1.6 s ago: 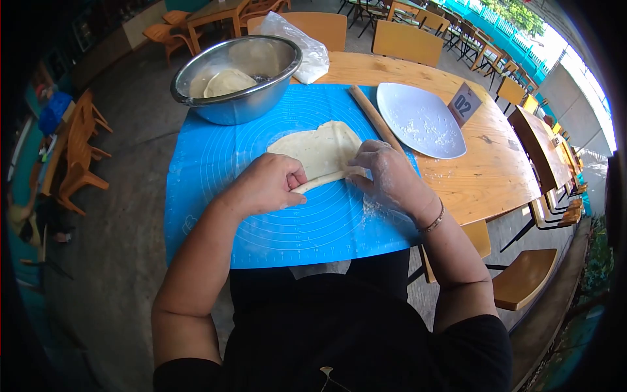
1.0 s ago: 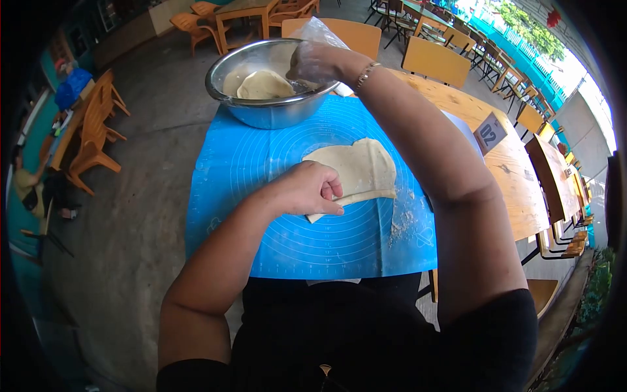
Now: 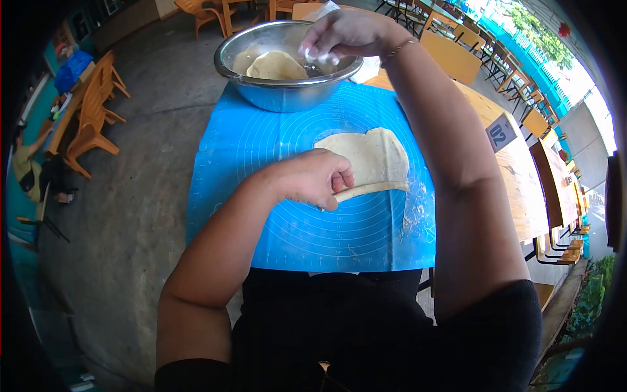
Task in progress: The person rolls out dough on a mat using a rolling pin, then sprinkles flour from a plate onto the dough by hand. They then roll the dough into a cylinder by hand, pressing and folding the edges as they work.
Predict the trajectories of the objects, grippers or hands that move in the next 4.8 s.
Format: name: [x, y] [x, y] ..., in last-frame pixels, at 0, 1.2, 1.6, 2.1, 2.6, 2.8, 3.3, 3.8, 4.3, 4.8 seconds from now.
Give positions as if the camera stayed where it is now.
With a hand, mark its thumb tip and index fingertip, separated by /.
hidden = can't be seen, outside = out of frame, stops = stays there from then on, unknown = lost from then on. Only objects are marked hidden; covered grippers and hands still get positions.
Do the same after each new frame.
left hand: [333, 211]/[345, 184] [325, 204]/[331, 184] [319, 205]/[332, 178] [340, 188]/[335, 185] [340, 195]/[338, 187] [358, 196]/[361, 185] [356, 194]/[358, 181] [352, 192]/[352, 176] [355, 194]/[351, 181] [327, 198]/[320, 187]
right hand: [311, 54]/[301, 53] [370, 199]/[367, 189] [354, 199]/[354, 186] [352, 237]/[342, 215] [403, 209]/[397, 194] [375, 218]/[368, 192] [397, 192]/[392, 174] [382, 187]/[379, 176] [381, 188]/[380, 177] [402, 187]/[403, 174]

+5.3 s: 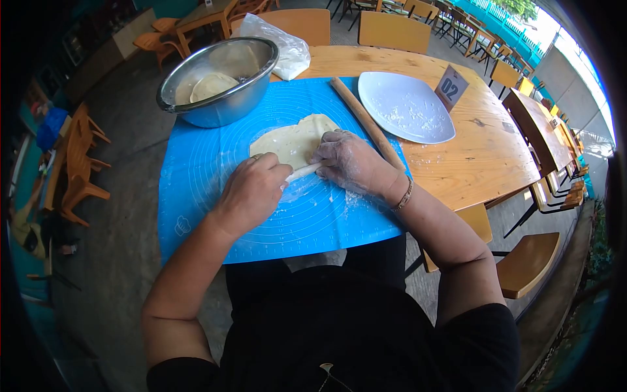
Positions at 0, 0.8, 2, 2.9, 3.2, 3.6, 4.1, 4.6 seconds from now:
left hand: [283, 181]/[288, 170] [276, 182]/[275, 178] [287, 175]/[287, 166] [291, 181]/[287, 171] [293, 183]/[288, 173] [297, 184]/[294, 171] [293, 189]/[285, 176] [288, 195]/[281, 182]
right hand: [323, 170]/[315, 159] [324, 167]/[318, 158] [318, 166]/[314, 159] [318, 172]/[314, 162] [319, 173]/[315, 163] [320, 177]/[310, 165] [316, 177]/[311, 166] [330, 172]/[330, 160]

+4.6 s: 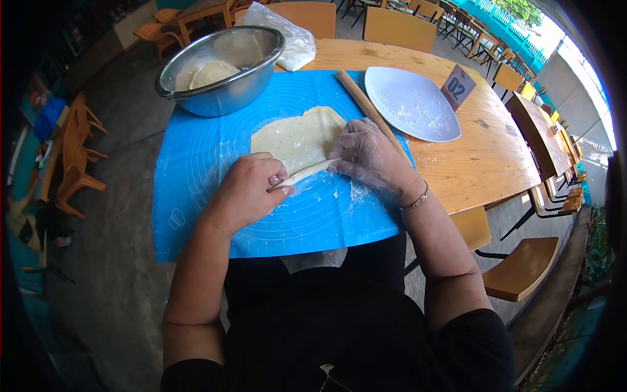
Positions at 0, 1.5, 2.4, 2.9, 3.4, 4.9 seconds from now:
left hand: [291, 189]/[284, 176] [286, 184]/[284, 169] [292, 174]/[287, 162] [295, 172]/[292, 159] [296, 170]/[294, 157] [299, 168]/[301, 156]
right hand: [335, 167]/[335, 154] [334, 163]/[328, 151] [326, 160]/[326, 149] [323, 160]/[324, 148] [329, 156]/[329, 145] [337, 148]/[337, 141]

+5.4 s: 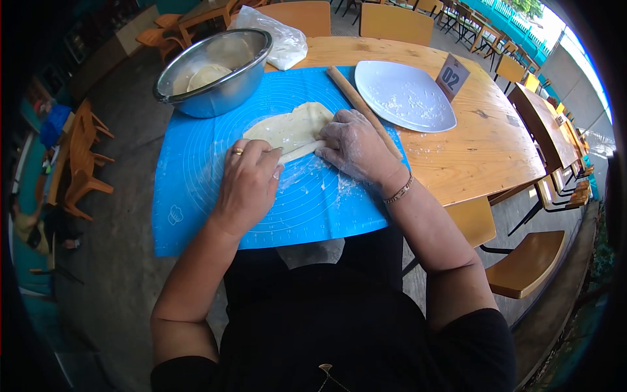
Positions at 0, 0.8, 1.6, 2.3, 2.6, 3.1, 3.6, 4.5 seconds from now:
left hand: [277, 161]/[283, 148] [293, 173]/[292, 148] [305, 181]/[277, 135] [304, 188]/[285, 148] [299, 186]/[286, 150] [288, 177]/[279, 155] [258, 166]/[256, 157] [274, 170]/[269, 160]
right hand: [323, 141]/[327, 136] [327, 133]/[325, 128] [298, 156]/[301, 128] [298, 159]/[301, 133] [310, 153]/[310, 137] [305, 150]/[320, 121] [330, 133]/[332, 129] [313, 149]/[311, 140]

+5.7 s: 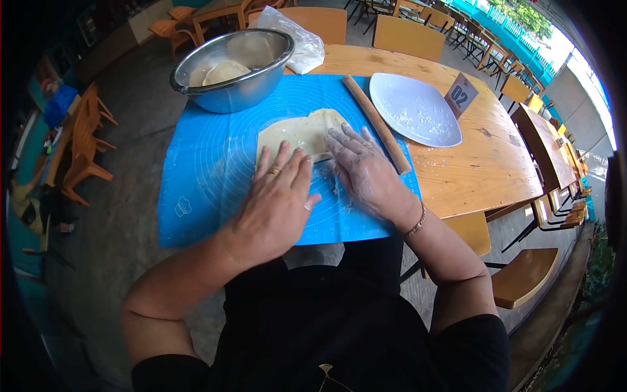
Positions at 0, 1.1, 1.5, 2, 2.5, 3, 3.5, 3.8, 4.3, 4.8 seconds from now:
left hand: [312, 194]/[304, 154] [328, 192]/[290, 139] [322, 205]/[295, 142] [315, 171]/[283, 126] [260, 113]/[273, 124] [247, 112]/[266, 112] [286, 146]/[284, 131] [275, 155]/[275, 139] [277, 155]/[269, 147] [280, 154]/[271, 148]
right hand: [333, 163]/[330, 142] [315, 165]/[325, 128] [322, 169]/[331, 133] [314, 142]/[325, 109] [295, 213]/[318, 159] [268, 163]/[269, 127] [309, 153]/[325, 117] [284, 166]/[282, 141] [269, 58]/[278, 56] [259, 87]/[267, 84]

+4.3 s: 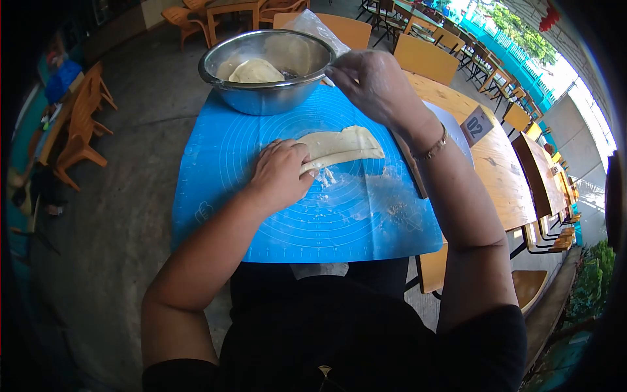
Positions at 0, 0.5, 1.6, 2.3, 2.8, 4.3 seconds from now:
left hand: [313, 168]/[305, 158] [316, 168]/[305, 159] [313, 176]/[305, 159] [304, 180]/[302, 162] [311, 172]/[308, 154] [345, 187]/[334, 145]
right hand: [330, 70]/[334, 68] [291, 92]/[298, 90] [337, 129]/[330, 125] [356, 157]/[353, 153] [315, 203]/[314, 162] [352, 164]/[353, 141]

